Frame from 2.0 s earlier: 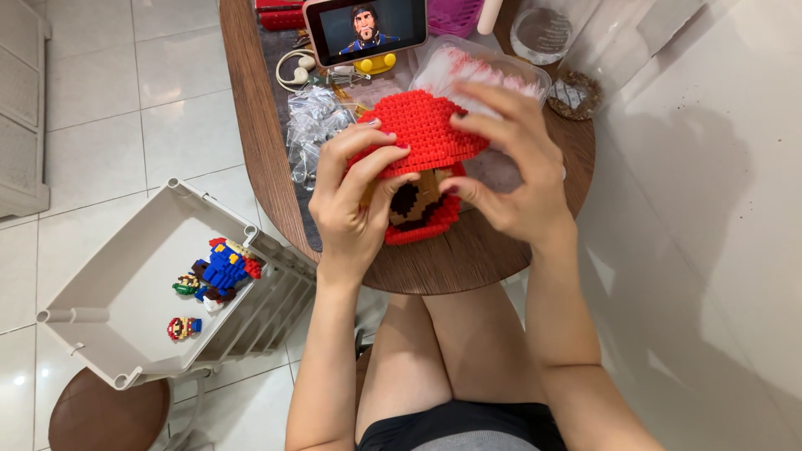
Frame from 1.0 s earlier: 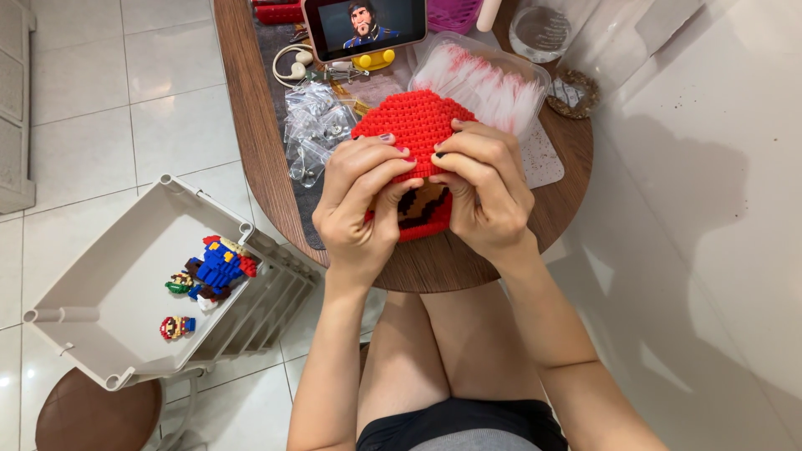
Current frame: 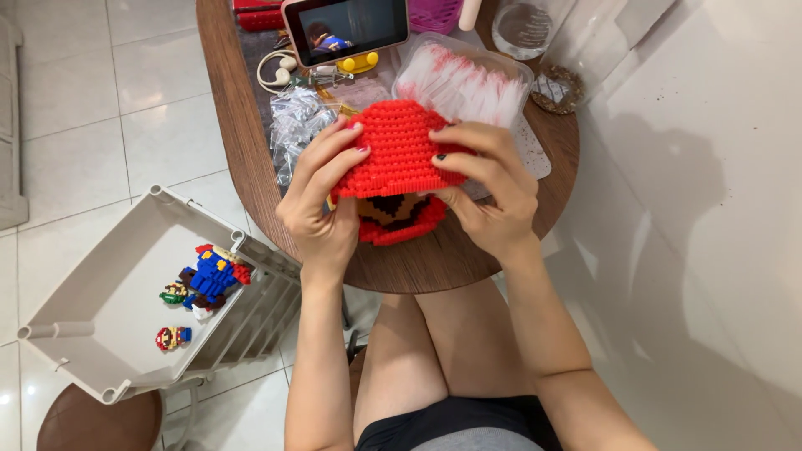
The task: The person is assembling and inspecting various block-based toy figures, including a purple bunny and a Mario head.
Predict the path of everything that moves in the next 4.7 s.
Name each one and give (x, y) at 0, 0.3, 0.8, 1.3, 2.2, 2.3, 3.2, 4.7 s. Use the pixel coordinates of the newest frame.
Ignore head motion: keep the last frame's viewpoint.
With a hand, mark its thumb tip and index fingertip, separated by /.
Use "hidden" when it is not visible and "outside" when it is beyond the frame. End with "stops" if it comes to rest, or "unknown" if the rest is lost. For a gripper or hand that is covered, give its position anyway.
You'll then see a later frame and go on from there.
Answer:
red building-block Mario cap: (396, 149) (402, 152) (397, 155) (389, 160) (392, 181) (388, 181) (375, 172) (382, 163)
left hand: (355, 174)/(364, 146) (355, 181)/(362, 154) (362, 178)/(366, 160) (362, 189)/(358, 164) (337, 228)/(346, 193) (342, 223)/(344, 191) (364, 220)/(342, 190) (373, 207)/(358, 183)
right hand: (423, 184)/(443, 159) (430, 184)/(447, 160) (431, 169)/(439, 169) (421, 177)/(426, 172) (431, 196)/(440, 175) (425, 197)/(438, 174) (420, 215)/(429, 178) (407, 204)/(422, 183)

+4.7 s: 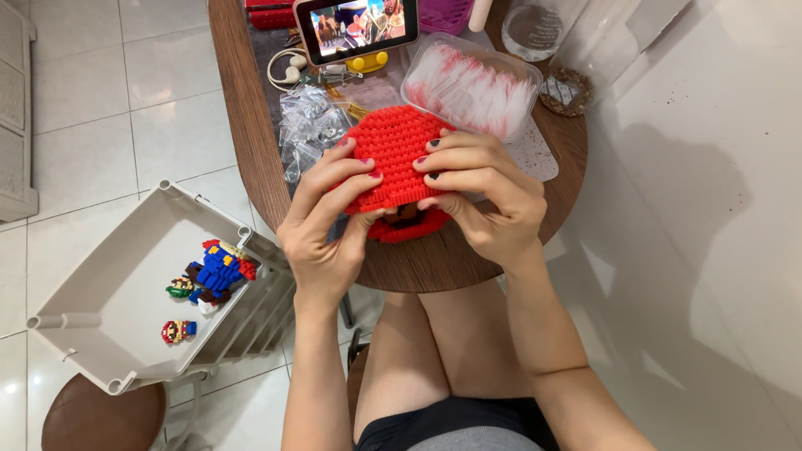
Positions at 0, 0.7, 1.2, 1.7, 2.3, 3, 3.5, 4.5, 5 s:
red building-block Mario cap: (397, 158) (402, 154) (404, 152) (417, 150) (439, 146) (449, 135) (433, 128) (423, 159) (412, 162)
left hand: (386, 202)/(373, 177) (394, 206)/(376, 182) (392, 203)/(372, 188) (394, 192)/(385, 162) (428, 186)/(424, 158) (421, 185)/(424, 152) (427, 203)/(412, 162) (407, 225)/(392, 182) (377, 209)/(371, 189)
right hand: (421, 199)/(437, 178) (421, 194)/(432, 178) (412, 196)/(430, 180) (438, 190)/(456, 176) (443, 196)/(457, 174) (459, 176)/(490, 169) (457, 193)/(457, 179) (441, 207)/(459, 196) (414, 210)/(421, 186)

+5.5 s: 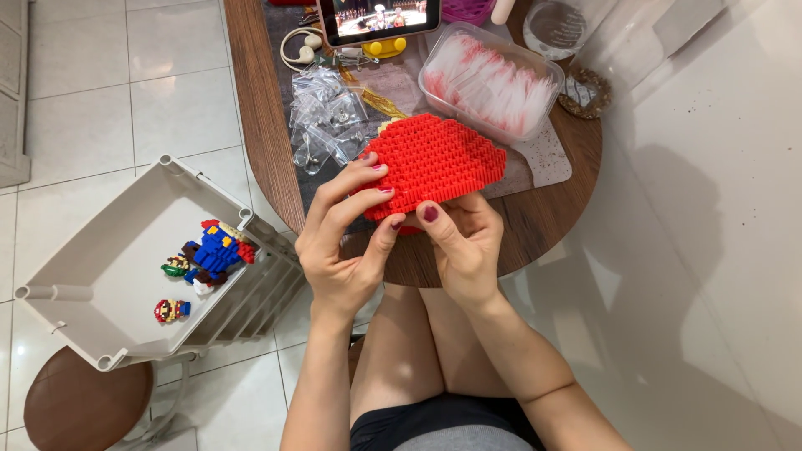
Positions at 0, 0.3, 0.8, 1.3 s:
red building-block Mario cap: (430, 163) (432, 162) (436, 161) (444, 154)
left hand: (404, 215)/(385, 189) (397, 213)/(383, 183) (395, 203)/(388, 187) (425, 209)/(418, 190)
right hand: (433, 209)/(427, 186) (414, 218)/(425, 177) (404, 215)/(418, 174) (441, 219)/(452, 176)

